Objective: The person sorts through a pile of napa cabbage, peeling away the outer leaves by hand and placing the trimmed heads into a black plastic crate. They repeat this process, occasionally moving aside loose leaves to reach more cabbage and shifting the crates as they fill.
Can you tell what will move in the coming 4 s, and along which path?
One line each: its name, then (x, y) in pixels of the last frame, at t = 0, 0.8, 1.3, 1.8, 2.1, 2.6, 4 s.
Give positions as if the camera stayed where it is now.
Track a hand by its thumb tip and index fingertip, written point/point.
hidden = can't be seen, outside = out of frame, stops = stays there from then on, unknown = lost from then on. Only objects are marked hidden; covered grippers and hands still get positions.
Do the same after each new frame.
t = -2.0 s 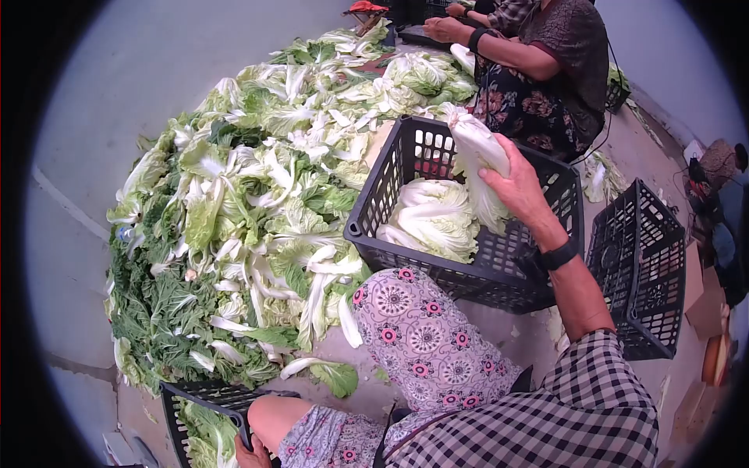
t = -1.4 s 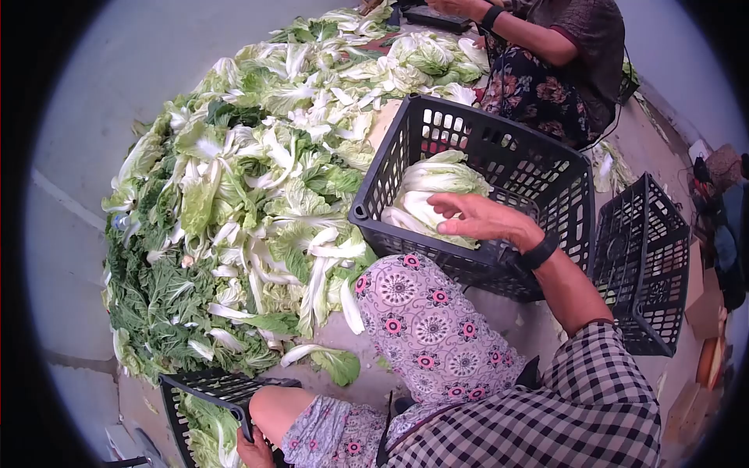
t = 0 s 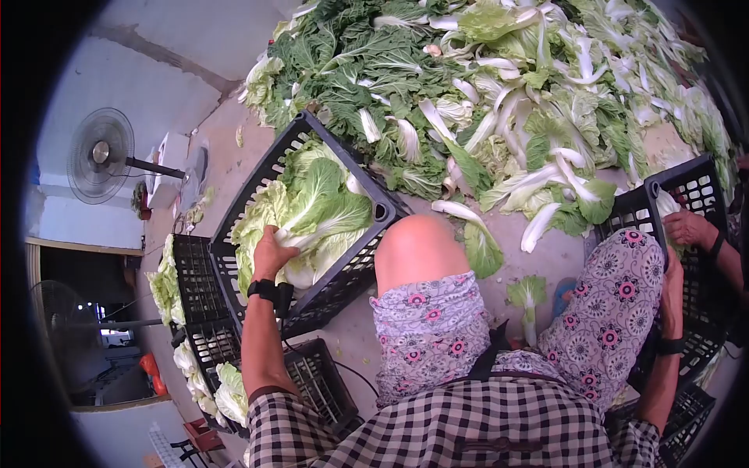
napa cabbage head: (324, 213) (505, 178) (588, 249) (557, 237) (692, 198) (726, 274) (668, 223)
left hand: (295, 252)/(276, 231) (483, 212)/(437, 105) (581, 337)/(544, 208) (540, 282)/(506, 209) (501, 243)/(471, 168) (384, 236)/(375, 234) (301, 203)/(299, 198)
right hand: (652, 263)/(658, 244) (686, 274)/(709, 222) (621, 325)/(652, 206) (623, 333)/(629, 217) (718, 284)/(731, 218) unknown

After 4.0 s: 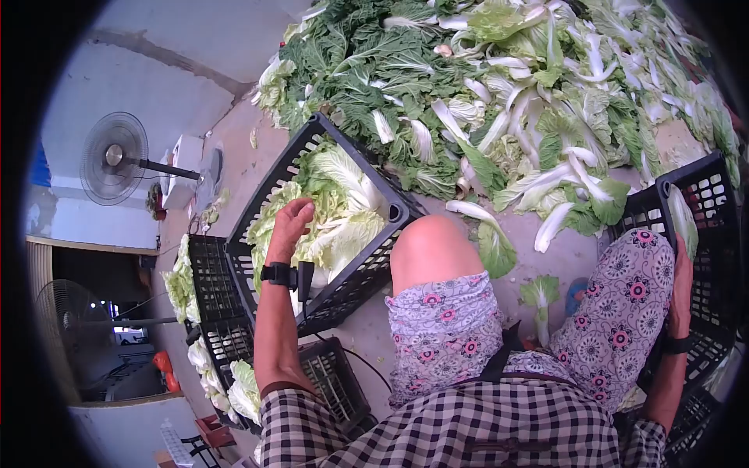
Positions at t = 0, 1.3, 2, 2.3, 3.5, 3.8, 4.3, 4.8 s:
napa cabbage head: (345, 181) (367, 155) (643, 325) (633, 304) (655, 275) (657, 247) hidden (724, 238)
left hand: (315, 204)/(313, 199) (306, 182)/(353, 162) (621, 344)/(593, 202) (610, 311)/(597, 225) (604, 322)/(593, 235) (636, 322)/(615, 253) (394, 233)/(385, 219) (392, 237)/(380, 239)
right hand: (674, 250)/(675, 231) (682, 247)/(692, 227) (704, 313)/(655, 211) (676, 288)/(635, 211) (715, 302)/(687, 192) (669, 322)/(660, 220) unknown

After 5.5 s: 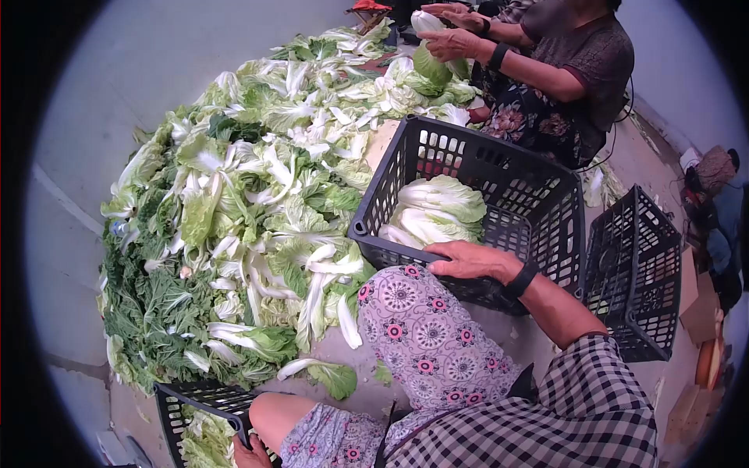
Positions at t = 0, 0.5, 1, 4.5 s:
left hand: (254, 433)/(246, 439) (262, 460)/(251, 459) (238, 446)/(229, 448) unknown

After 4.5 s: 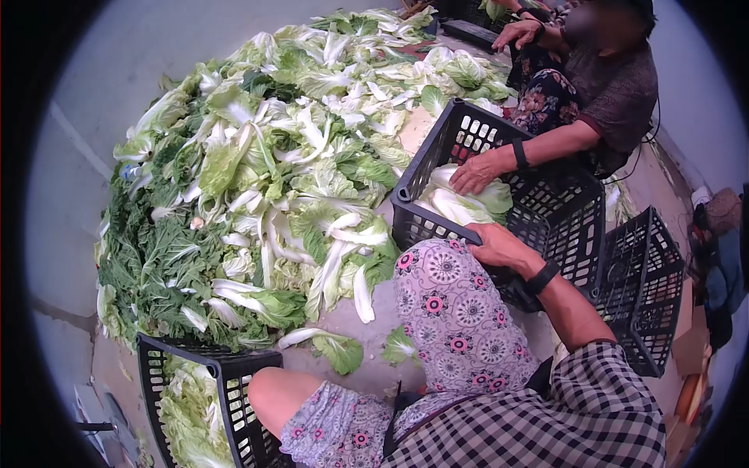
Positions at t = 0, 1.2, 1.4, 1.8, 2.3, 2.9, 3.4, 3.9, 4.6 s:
napa cabbage head: (197, 427) (197, 427) (199, 404) (212, 337) (317, 319) (316, 308) (548, 162) (479, 184) (479, 184)

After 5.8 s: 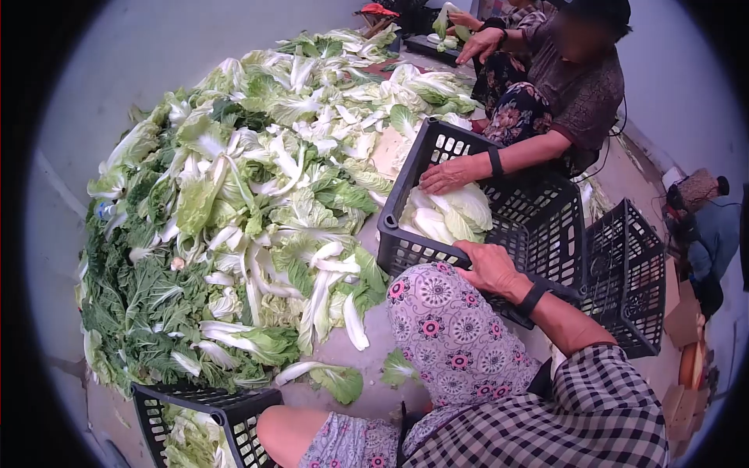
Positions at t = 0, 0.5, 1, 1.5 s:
napa cabbage head: (197, 442) (197, 442) (178, 431) (154, 413)

